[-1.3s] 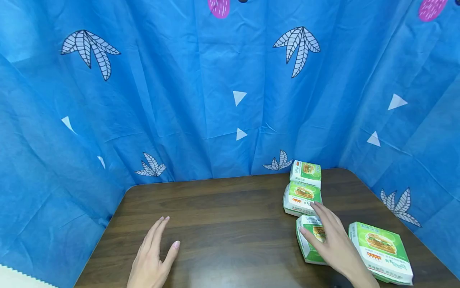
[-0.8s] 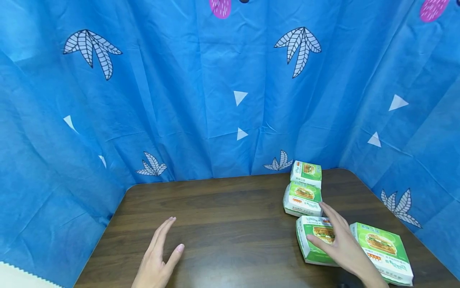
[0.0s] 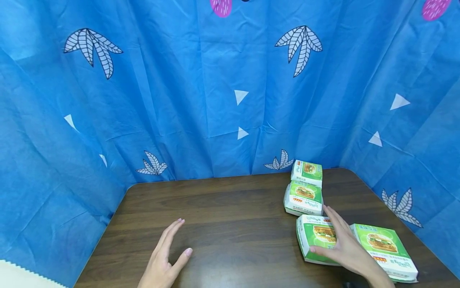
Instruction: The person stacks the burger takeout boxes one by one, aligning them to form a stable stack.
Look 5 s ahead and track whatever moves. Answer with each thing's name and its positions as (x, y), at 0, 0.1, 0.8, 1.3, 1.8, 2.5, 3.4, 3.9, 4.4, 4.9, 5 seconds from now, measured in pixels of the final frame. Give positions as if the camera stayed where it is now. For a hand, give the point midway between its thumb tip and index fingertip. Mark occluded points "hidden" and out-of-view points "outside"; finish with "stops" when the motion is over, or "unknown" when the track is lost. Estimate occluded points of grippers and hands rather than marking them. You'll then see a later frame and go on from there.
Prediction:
green and white burger box: (318, 238) (318, 238) (317, 238) (315, 236) (311, 235) (308, 232) (294, 230) (281, 232) (272, 236) (263, 241) (261, 242)
left hand: (186, 236) (186, 236) (188, 238) (190, 239) (190, 239) (191, 240) (191, 239) (191, 239) (192, 241) stops
right hand: (319, 227) (319, 228) (321, 229) (319, 230) (313, 230) (309, 226) (294, 227) (280, 231) (269, 235) (259, 240) (258, 240)

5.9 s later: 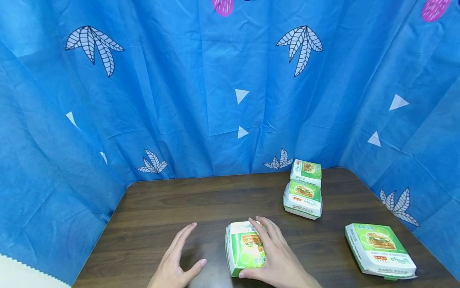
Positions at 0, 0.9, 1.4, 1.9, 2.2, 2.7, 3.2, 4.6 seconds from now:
green and white burger box: (247, 249) (240, 257) (239, 256) (240, 255) (241, 254) stops
left hand: (200, 244) (203, 246) (207, 247) (211, 249) (211, 250) (216, 251) (220, 249) (230, 250)
right hand: (242, 247) (234, 256) (234, 254) unknown

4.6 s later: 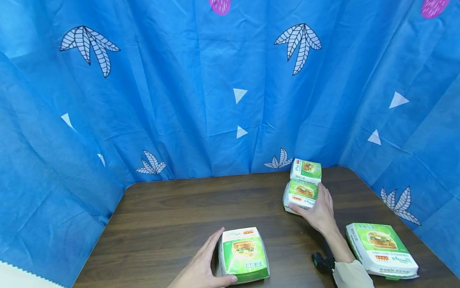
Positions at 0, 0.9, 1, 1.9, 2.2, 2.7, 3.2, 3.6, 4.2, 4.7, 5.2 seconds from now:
green and white burger box: (302, 197) (302, 197) (302, 197) (300, 195) (297, 194) (293, 193) (286, 194) (278, 198) (269, 207) (262, 215) (253, 229)
right hand: (307, 195) (306, 196) (307, 196) (305, 194) (304, 192) (300, 192) (293, 193) (285, 197) (274, 205) (267, 213) (257, 226)

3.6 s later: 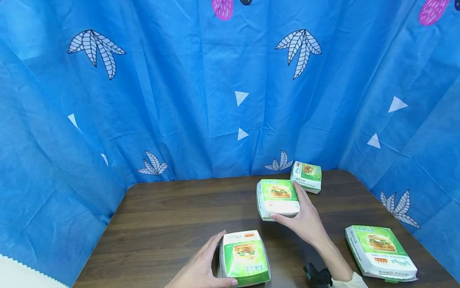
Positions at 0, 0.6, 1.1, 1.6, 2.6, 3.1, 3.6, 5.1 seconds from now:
green and white burger box: (245, 258) (246, 258) (246, 258) (245, 264) (246, 273) (244, 277) stops
green and white burger box: (278, 199) (269, 208) (262, 215) (253, 228) (249, 237) (248, 240) (246, 241) (244, 244)
left hand: (231, 255) (230, 255) (230, 254) (230, 254) (229, 252) (226, 245) (227, 246) (224, 242)
right hand: (285, 198) (275, 206) (267, 214) (257, 226) (257, 236) (257, 238) (256, 240) (329, 223)

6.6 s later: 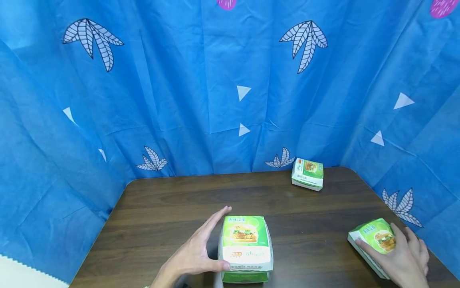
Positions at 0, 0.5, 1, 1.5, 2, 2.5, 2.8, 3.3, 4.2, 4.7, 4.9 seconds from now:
green and white burger box: (378, 246) (371, 244) (364, 244) (357, 239) (354, 236) (348, 230) (346, 225) (338, 215) (317, 199) (307, 196) (305, 194)
right hand: (381, 236) (376, 238) (371, 239) (371, 236) (370, 236) (364, 228) (361, 223) (351, 215) (327, 197) (316, 194) (314, 193)

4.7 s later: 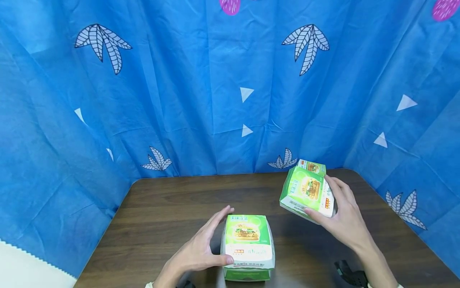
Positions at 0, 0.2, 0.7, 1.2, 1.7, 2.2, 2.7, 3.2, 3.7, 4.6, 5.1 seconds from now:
green and white burger box: (248, 241) (248, 241) (248, 241) (248, 241) (248, 242) (247, 252) (247, 261) (247, 262) stops
green and white burger box: (308, 194) (305, 193) (298, 192) (290, 199) (273, 208) (260, 217) (252, 224) (250, 227) stops
left hand: (231, 233) (231, 233) (231, 233) (232, 233) (232, 233) (231, 234) (231, 235) (231, 235) (231, 235) (219, 226) (230, 222)
right hand: (317, 194) (315, 193) (307, 192) (298, 199) (279, 207) (265, 216) (256, 222) (254, 225) stops

